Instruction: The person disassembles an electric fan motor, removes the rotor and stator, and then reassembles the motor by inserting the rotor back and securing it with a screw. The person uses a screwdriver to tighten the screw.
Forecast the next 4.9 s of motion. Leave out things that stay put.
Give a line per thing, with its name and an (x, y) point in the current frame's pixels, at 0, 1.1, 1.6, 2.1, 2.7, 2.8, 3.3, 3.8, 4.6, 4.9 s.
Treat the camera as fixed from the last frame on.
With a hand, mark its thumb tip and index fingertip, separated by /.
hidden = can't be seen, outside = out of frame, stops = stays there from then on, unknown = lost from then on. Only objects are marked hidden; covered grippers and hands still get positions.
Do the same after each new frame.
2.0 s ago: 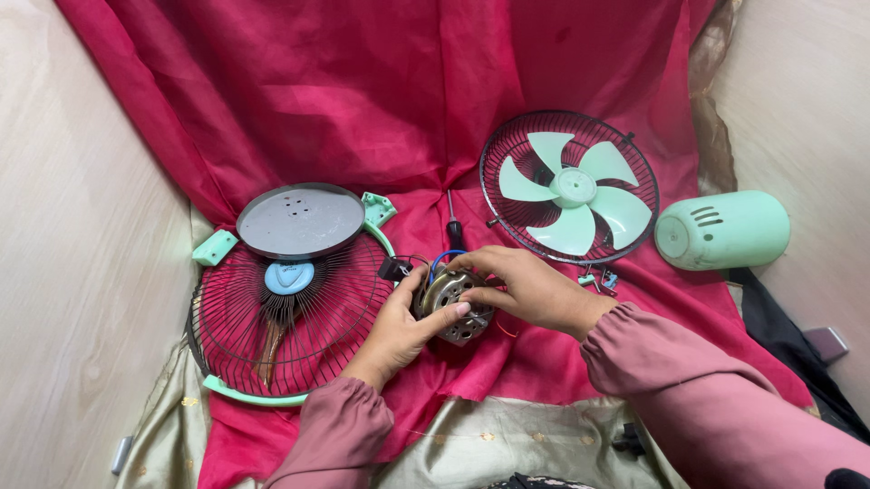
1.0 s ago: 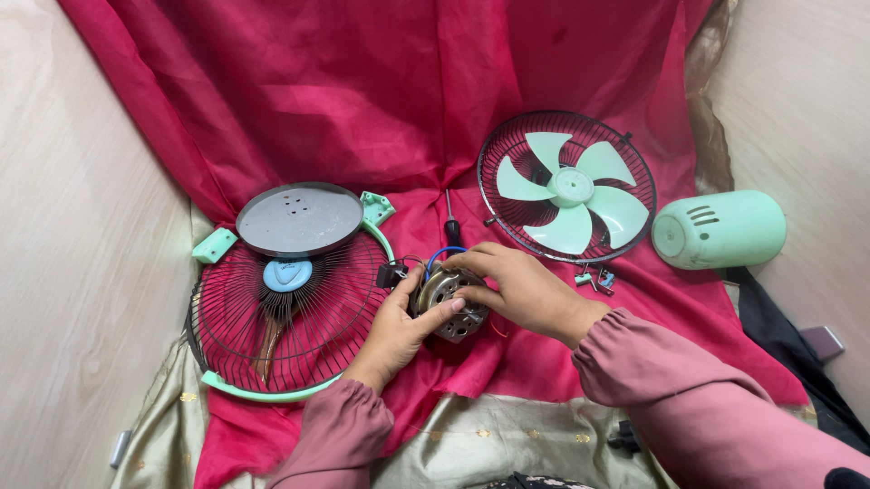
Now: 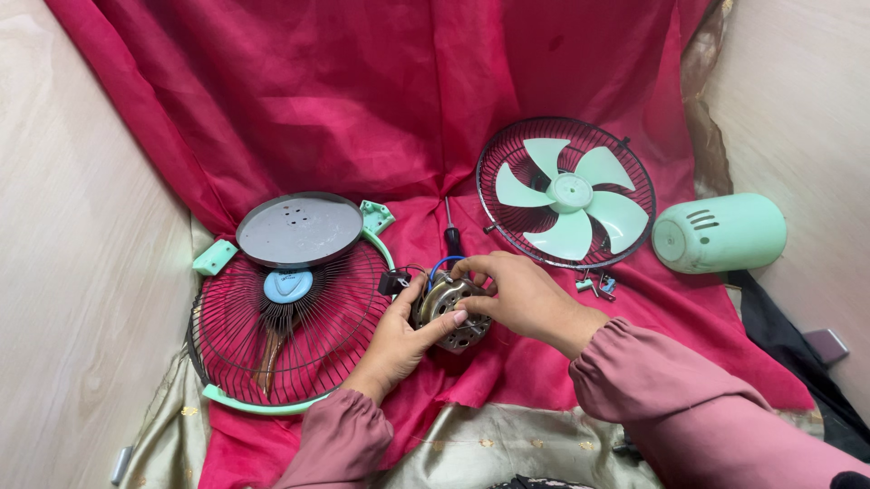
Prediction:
metal fan motor with wires: (454, 312) (476, 280) (492, 248) (496, 246) (505, 246) (509, 246) (513, 250) (460, 292) (454, 319) (455, 319)
left hand: (458, 316)/(431, 273) (474, 270)/(463, 241) (482, 234)/(468, 210) (489, 234)/(471, 215) (481, 243)/(470, 214) (488, 244)/(480, 215) (502, 250)/(491, 217) (462, 287)/(446, 255) (459, 310)/(427, 274) (462, 317)/(427, 276)
right hand: (463, 309)/(456, 274) (545, 230)/(519, 240) (503, 258)/(484, 229) (511, 254)/(489, 233) (524, 256)/(496, 234) (536, 253)/(500, 236) (537, 260)/(499, 245) (473, 315)/(461, 276) (448, 304)/(443, 289) (452, 306)/(456, 281)

